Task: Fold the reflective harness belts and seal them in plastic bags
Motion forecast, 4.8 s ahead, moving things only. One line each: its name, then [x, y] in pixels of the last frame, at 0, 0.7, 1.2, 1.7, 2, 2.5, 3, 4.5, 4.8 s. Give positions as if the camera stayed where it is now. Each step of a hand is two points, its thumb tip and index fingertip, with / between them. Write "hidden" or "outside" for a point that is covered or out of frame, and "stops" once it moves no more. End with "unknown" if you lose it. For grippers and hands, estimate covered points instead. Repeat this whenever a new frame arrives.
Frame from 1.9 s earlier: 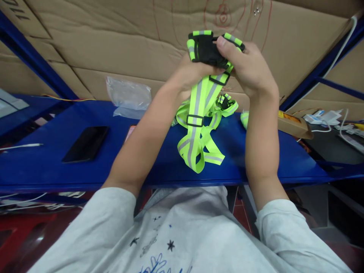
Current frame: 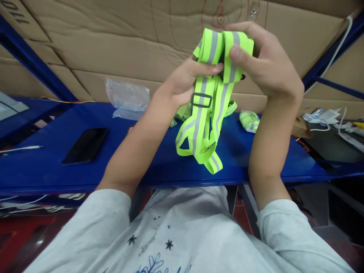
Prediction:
neon reflective harness belt: [213, 89] [217, 62] [214, 77] [220, 74] [218, 69] [219, 69] [225, 69] [222, 48] [208, 25]
left hand: [223, 70]/[233, 64] [188, 4]/[215, 43] [205, 71]/[223, 35] [230, 65]/[248, 67] [205, 18]/[226, 45] [217, 63]/[223, 35] unknown
right hand: [229, 49]/[222, 34] [239, 29]/[232, 5] [222, 68]/[219, 60] [228, 57]/[228, 23] [221, 61]/[217, 15] unknown

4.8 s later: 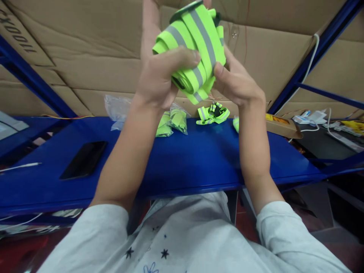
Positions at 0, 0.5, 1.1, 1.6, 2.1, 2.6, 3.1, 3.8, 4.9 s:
neon reflective harness belt: [192, 52] [208, 55] [211, 94] [198, 133] [200, 139] [225, 121] [212, 132] [202, 144] [196, 151]
clear plastic zip bag: [117, 108] [117, 108] [117, 108] [117, 108] [135, 104] [173, 124] [186, 140] [195, 145] [179, 164]
left hand: [192, 57]/outside [216, 62]/[225, 14] [223, 110]/[203, 58] [145, 109]/[145, 97] [128, 95]/[125, 88] [197, 166]/[216, 164] [188, 155]/[196, 125] [201, 161]/[201, 132] [209, 151]/[206, 144]

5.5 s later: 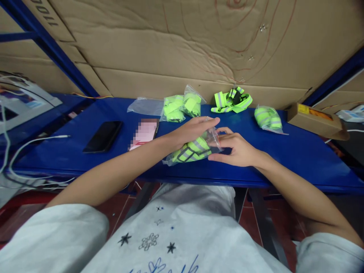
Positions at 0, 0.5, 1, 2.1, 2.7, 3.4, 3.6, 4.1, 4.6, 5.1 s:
neon reflective harness belt: [192, 150] [212, 157] [201, 155] [201, 152] [201, 158] [202, 165] [203, 169] [204, 172] stops
clear plastic zip bag: [192, 149] [212, 155] [200, 153] [200, 150] [199, 156] [200, 163] [201, 166] [202, 171] stops
left hand: [222, 117]/[219, 125] [211, 114]/[222, 132] [202, 134]/[206, 135] [196, 123]/[201, 132] [201, 129]/[204, 138] [203, 137]/[206, 144] [204, 141]/[205, 148] [203, 144]/[202, 151] [206, 148]/[204, 149] [203, 143]/[200, 145]
right hand: [209, 159]/[206, 152] [214, 135]/[229, 141] [217, 130]/[216, 124] [211, 123]/[219, 131] [207, 134]/[217, 139] [205, 142]/[217, 146] [203, 146]/[217, 150] [199, 148]/[213, 151] [201, 150]/[212, 155] [200, 147]/[206, 146]

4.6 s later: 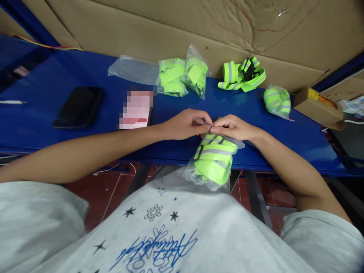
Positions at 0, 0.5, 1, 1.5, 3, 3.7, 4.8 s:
neon reflective harness belt: [214, 159] [214, 156] [213, 154] [213, 153] [218, 101] [217, 101] hidden
clear plastic zip bag: [213, 159] [213, 156] [211, 154] [212, 153] [217, 101] [217, 101] hidden
neon reflective harness belt: [243, 75] [243, 75] [243, 75] [243, 75] [243, 75] [248, 61] [219, 101]
left hand: [216, 130]/[211, 131] [212, 124]/[207, 126] [210, 120]/[207, 124] [209, 120]/[207, 124] [207, 116]/[211, 115] [205, 112]/[210, 114] [202, 133]/[203, 123]
right hand: [210, 132]/[219, 138] [209, 128]/[213, 128] [210, 126]/[220, 126] [210, 126]/[222, 127] [237, 98]/[229, 95] [276, 25]/[270, 27] [208, 140]/[208, 126]

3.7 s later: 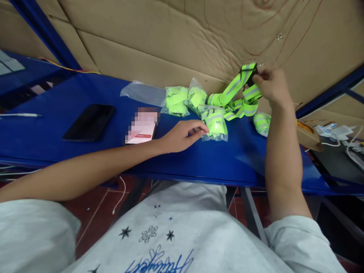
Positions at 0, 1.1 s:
neon reflective harness belt: [239, 94] [216, 124]
left hand: [205, 132]/[208, 134] [201, 150]/[202, 141]
right hand: [258, 72]/[254, 73] [206, 156]/[206, 144]

